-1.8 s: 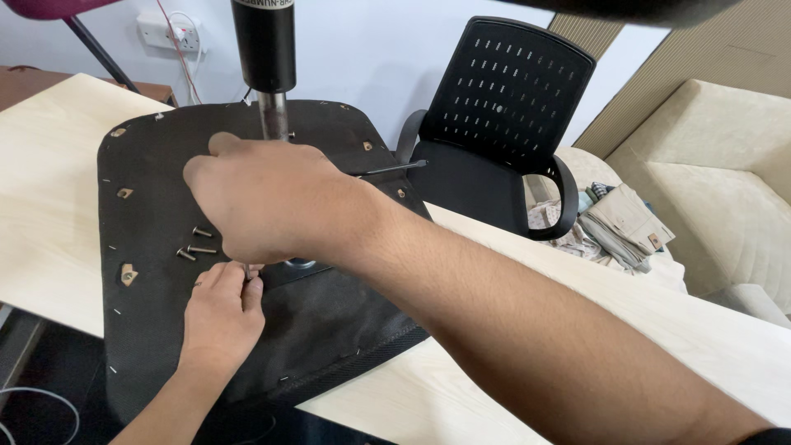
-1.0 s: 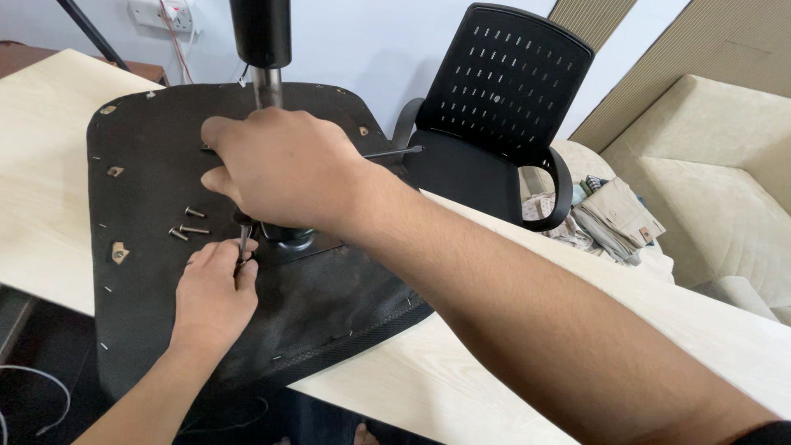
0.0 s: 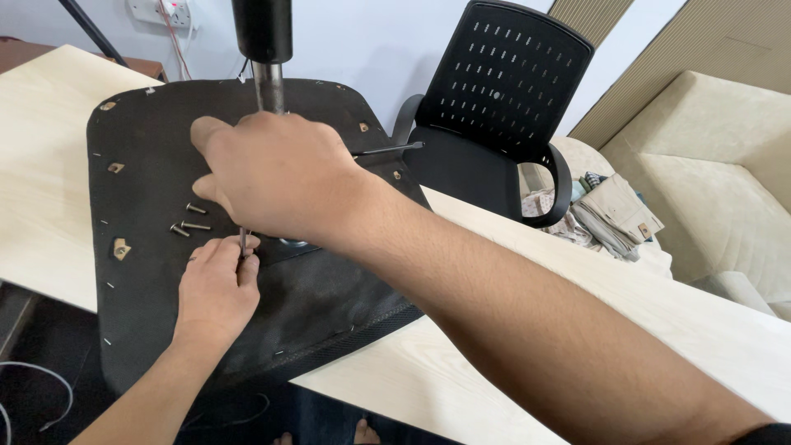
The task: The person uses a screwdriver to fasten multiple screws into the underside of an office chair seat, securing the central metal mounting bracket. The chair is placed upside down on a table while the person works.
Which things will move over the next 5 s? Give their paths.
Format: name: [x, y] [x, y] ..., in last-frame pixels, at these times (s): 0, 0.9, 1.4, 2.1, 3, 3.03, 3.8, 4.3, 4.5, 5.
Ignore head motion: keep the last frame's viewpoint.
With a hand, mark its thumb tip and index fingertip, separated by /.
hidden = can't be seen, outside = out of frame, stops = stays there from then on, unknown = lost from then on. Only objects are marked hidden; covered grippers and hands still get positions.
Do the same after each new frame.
black-handled screwdriver: [242, 232] hidden hidden hidden hidden hidden [236, 215] hidden hidden hidden
left hand: [253, 259]/[250, 246] [255, 259]/[248, 260] [252, 259]/[250, 256] [256, 260]/[250, 261] [256, 251]/[246, 247] [256, 251]/[247, 246] [255, 227]/[234, 224] [249, 227]/[242, 217] [242, 230]/[241, 222] [238, 231]/[242, 227]
right hand: [255, 211]/[235, 159] [204, 210]/[212, 185] [198, 208]/[217, 188] [221, 224]/[221, 180] [217, 196]/[224, 156] [221, 194]/[219, 153] [219, 188]/[211, 145] [215, 193]/[195, 126] [199, 192]/[184, 145] [197, 185]/[209, 194]

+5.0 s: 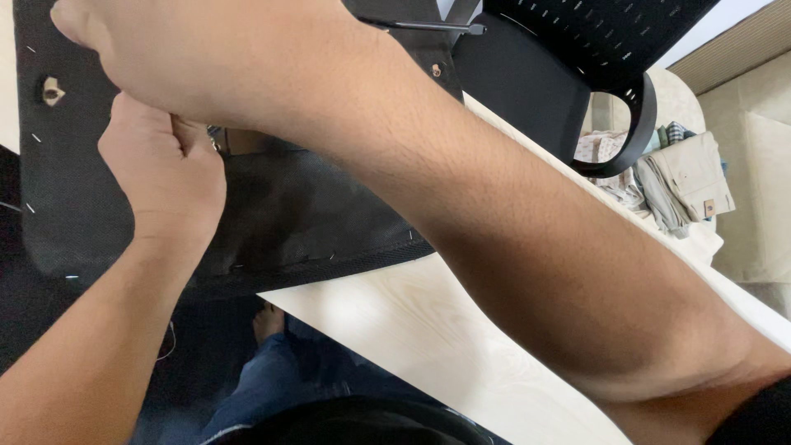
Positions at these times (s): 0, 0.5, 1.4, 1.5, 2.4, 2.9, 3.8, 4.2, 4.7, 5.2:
black-handled screwdriver: hidden hidden [133, 21] [135, 25] outside outside [143, 3] [149, 4] [151, 14] [159, 2]
left hand: [182, 105]/[187, 101] [189, 80]/[182, 84] [191, 96]/[186, 90] [191, 102]/[187, 95] [193, 117]/[195, 104] [186, 114]/[191, 98] [193, 122]/[192, 103] [190, 124]/[194, 106] [192, 134]/[193, 113] [189, 134]/[196, 118]
right hand: [72, 9]/[108, 33] outside/[92, 13] outside outside outside outside outside outside outside outside

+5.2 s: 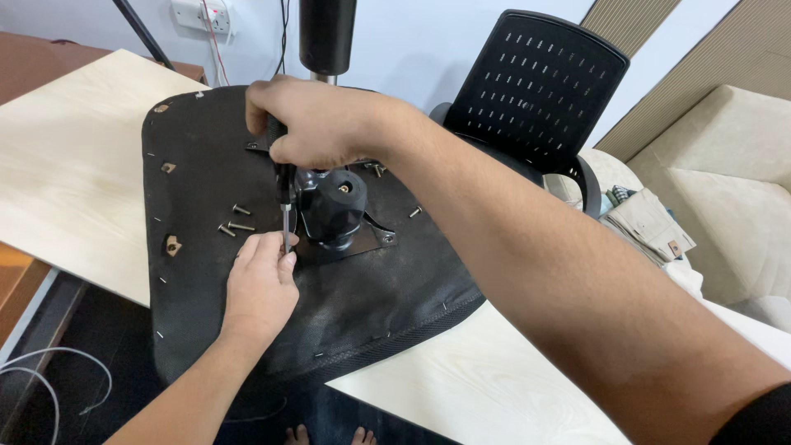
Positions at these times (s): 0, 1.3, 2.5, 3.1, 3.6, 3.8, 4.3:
black-handled screwdriver: [283, 177] [291, 189] [286, 188] [273, 194] [279, 194] [286, 189] [284, 198]
right hand: [276, 151]/[263, 126] [269, 155]/[278, 129] [289, 163]/[279, 143] [265, 167]/[245, 140] [273, 167]/[256, 136] [270, 164]/[284, 143] [259, 164]/[267, 144]

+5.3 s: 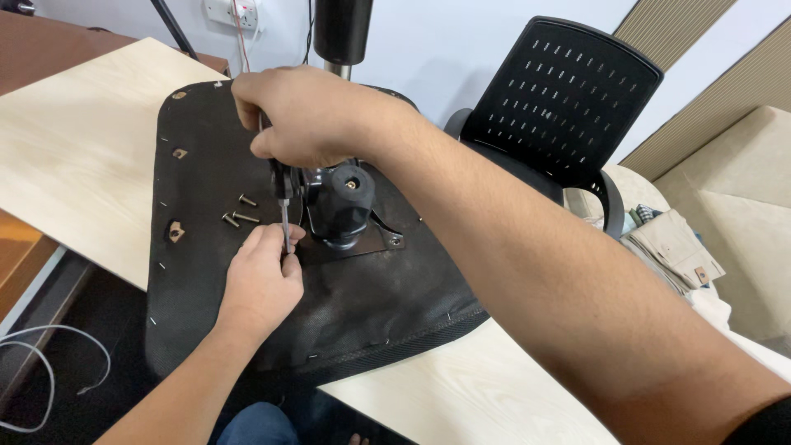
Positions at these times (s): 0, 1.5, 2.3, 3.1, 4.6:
black-handled screwdriver: [279, 177] [281, 191] [282, 196] [284, 194] [277, 195]
left hand: [290, 257]/[296, 236] [304, 191]/[286, 185] [305, 201]/[283, 189] [310, 202]/[283, 186] [294, 199]/[279, 183]
right hand: [267, 145]/[267, 122] [299, 161]/[276, 122] [271, 173]/[271, 149] [271, 175]/[285, 136] [270, 178]/[264, 155]

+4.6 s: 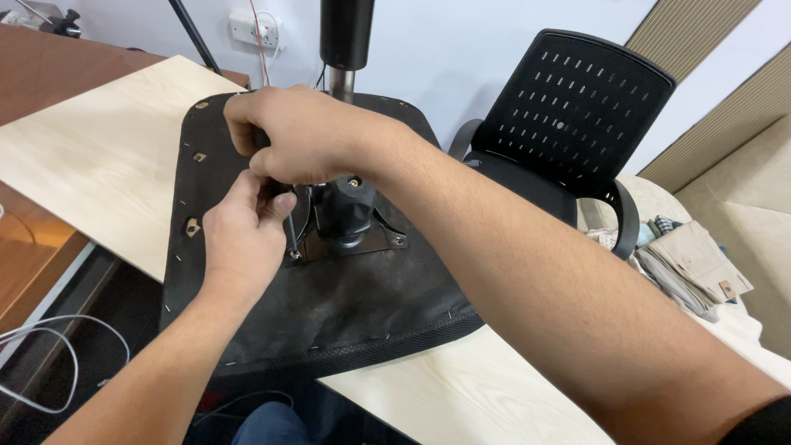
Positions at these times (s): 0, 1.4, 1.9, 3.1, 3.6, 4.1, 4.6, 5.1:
black-handled screwdriver: [274, 189] [276, 185] [284, 178] [285, 178] [280, 173] [270, 167] [254, 165] [252, 170]
silver screw: [295, 255] [290, 244] [280, 244] [275, 250] [272, 248] [274, 245] [278, 247] [270, 244]
left hand: [291, 194]/[278, 179] [303, 195]/[289, 181] [307, 199]/[295, 188] [305, 193]/[295, 174] [293, 188]/[286, 172] [283, 181]/[278, 167] [274, 180]/[274, 165] [273, 186]/[270, 175]
right hand: [267, 172]/[263, 151] [260, 155]/[260, 113] [264, 164]/[271, 125] [268, 154]/[278, 129] [272, 152]/[263, 118] [255, 142]/[247, 106] [236, 146]/[217, 95] [218, 147]/[212, 93]

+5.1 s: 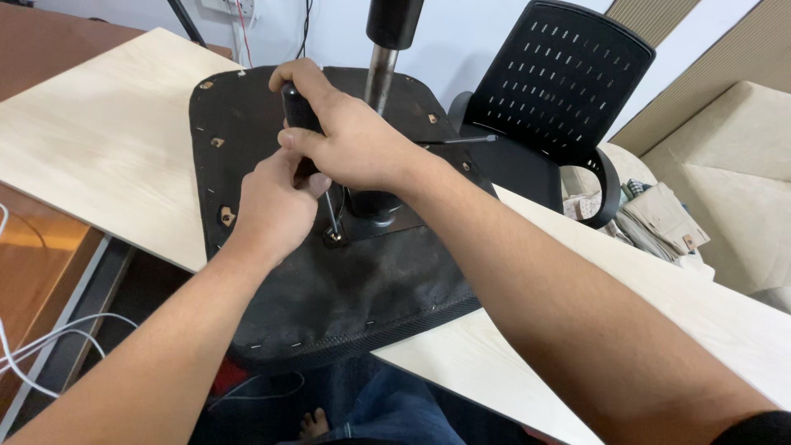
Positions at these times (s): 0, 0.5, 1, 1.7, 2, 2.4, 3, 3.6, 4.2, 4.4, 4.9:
black-handled screwdriver: [310, 161] [319, 163] [337, 155] [335, 156] [332, 163] [338, 159] [341, 160] [343, 162] [342, 169] stops
left hand: [327, 176]/[319, 165] [324, 182]/[324, 169] [338, 177]/[334, 168] [341, 176]/[339, 163] [344, 180]/[331, 172] [350, 178]/[335, 161] [357, 179]/[339, 166] [351, 172]/[350, 150] [357, 176]/[357, 165] [354, 181]/[342, 171] [354, 183]/[337, 169]
right hand: [284, 139]/[277, 82] [300, 146]/[288, 93] [317, 147]/[310, 83] [324, 150]/[300, 113] [317, 153]/[300, 77] [312, 127]/[327, 114] [334, 151]/[336, 129] [330, 150]/[341, 133] [335, 151]/[349, 130] [340, 159]/[346, 131] [337, 163]/[337, 135]

